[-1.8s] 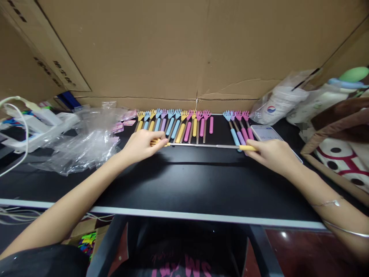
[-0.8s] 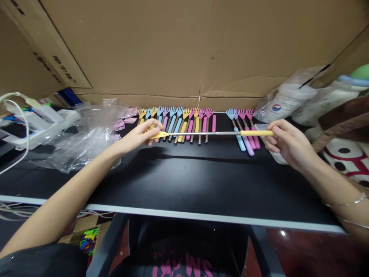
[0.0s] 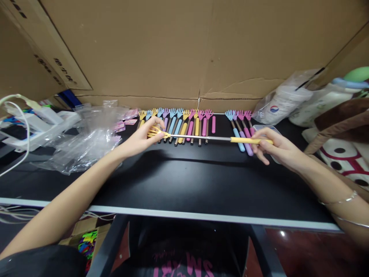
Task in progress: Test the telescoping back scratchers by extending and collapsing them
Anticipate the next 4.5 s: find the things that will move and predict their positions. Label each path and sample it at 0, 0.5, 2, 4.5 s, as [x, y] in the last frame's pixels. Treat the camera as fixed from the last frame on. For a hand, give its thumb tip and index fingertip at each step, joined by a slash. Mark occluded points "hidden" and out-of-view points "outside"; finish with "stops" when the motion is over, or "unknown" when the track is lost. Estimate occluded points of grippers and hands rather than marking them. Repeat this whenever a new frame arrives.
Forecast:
yellow telescoping back scratcher: [209, 138] [210, 150] [211, 148] [203, 128]
left hand: [167, 134]/[163, 131] [183, 148]/[184, 145] [184, 150]/[180, 145] [120, 127]/[124, 119]
right hand: [259, 142]/[254, 140] [242, 152]/[234, 149] [239, 153]/[234, 149] unknown

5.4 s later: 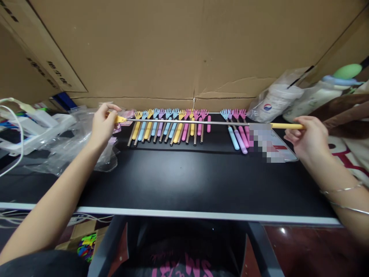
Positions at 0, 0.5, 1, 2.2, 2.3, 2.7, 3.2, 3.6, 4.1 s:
yellow telescoping back scratcher: [206, 122] [200, 126] [203, 139] [205, 153] [205, 152] [204, 148] [204, 149] [204, 147] [210, 146]
left hand: [115, 114]/[119, 111] [135, 119]/[138, 119] [159, 134]/[157, 130] [178, 154]/[180, 149] [178, 153]/[180, 149] [177, 150]/[179, 146] [184, 150]/[183, 148] [188, 147]/[183, 147] [184, 149]/[180, 142]
right hand: [292, 121]/[299, 120] [269, 128]/[276, 126] [252, 138]/[251, 139] [234, 156]/[223, 152] [233, 155]/[223, 151] [228, 153]/[222, 148] [208, 152]/[207, 151] [207, 149]/[207, 147] [214, 148]/[214, 146]

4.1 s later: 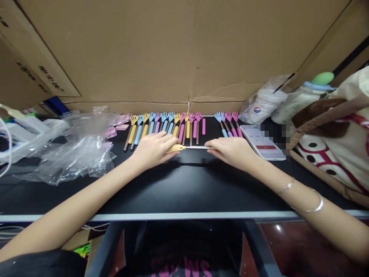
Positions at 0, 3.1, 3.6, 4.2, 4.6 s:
yellow telescoping back scratcher: [205, 148] [216, 132] stops
left hand: [180, 152]/[176, 144] [173, 157]/[175, 157] [174, 156]/[175, 156] [173, 155]/[175, 157] [173, 155]/[177, 154]

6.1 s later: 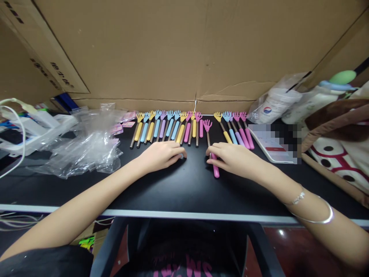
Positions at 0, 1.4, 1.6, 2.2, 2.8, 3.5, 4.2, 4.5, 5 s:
pink telescoping back scratcher: [209, 138] [214, 138] [213, 139] [212, 137] [217, 132] [185, 150] [183, 150] [180, 144] [175, 142]
pink handle grip: [215, 165] [235, 169] [234, 171] [231, 165] [228, 145] [214, 151] [224, 156] [224, 138] [223, 144]
left hand: [180, 155]/[183, 157] [180, 155]/[181, 158] [180, 155]/[182, 158] [180, 156]/[181, 159] [179, 156]/[180, 159] [183, 152]/[188, 147] [182, 151]/[183, 149] [180, 146]/[180, 143] [178, 144]/[179, 141]
right hand: [208, 160]/[209, 157] [226, 157]/[219, 155] [225, 160]/[219, 159] [223, 156]/[217, 155] [226, 145]/[221, 145] [208, 154]/[207, 159] [210, 151]/[212, 145] [218, 140]/[222, 134] [215, 144]/[219, 140]

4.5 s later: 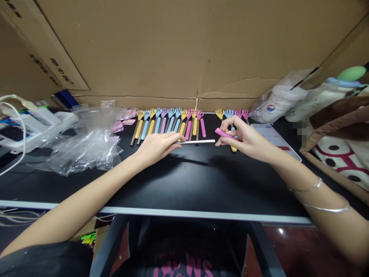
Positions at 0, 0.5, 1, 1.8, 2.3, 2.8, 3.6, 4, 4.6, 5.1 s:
pink handle grip: [227, 136] [225, 142] [228, 141] [225, 145] [225, 147] [226, 139] [224, 145] [223, 144] [222, 149] [222, 145]
right hand: [220, 138]/[224, 132] [217, 142]/[221, 138] [219, 142]/[217, 139] [216, 149]/[214, 144] [216, 153]/[214, 147] [215, 142]/[221, 141] [212, 146]/[217, 149] [212, 147]/[219, 146] [210, 148]/[214, 154] [210, 148]/[221, 148]

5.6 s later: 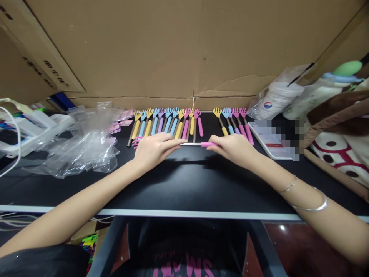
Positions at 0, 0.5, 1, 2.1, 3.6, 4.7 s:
pink telescoping back scratcher: [175, 144] [175, 145] [179, 150] [176, 148] [177, 150] [183, 143]
pink handle grip: [217, 145] [216, 148] [216, 148] [215, 153] [213, 151] [216, 151]
left hand: [179, 146]/[185, 140] [180, 147]/[185, 142] [181, 149]/[186, 148] [183, 151]/[187, 144] [181, 151]/[174, 155] [194, 146]/[192, 142]
right hand: [205, 147]/[213, 148] [203, 150]/[212, 153] [203, 151]/[214, 150] [201, 152]/[209, 161] [200, 152]/[207, 151] [203, 148]/[206, 158]

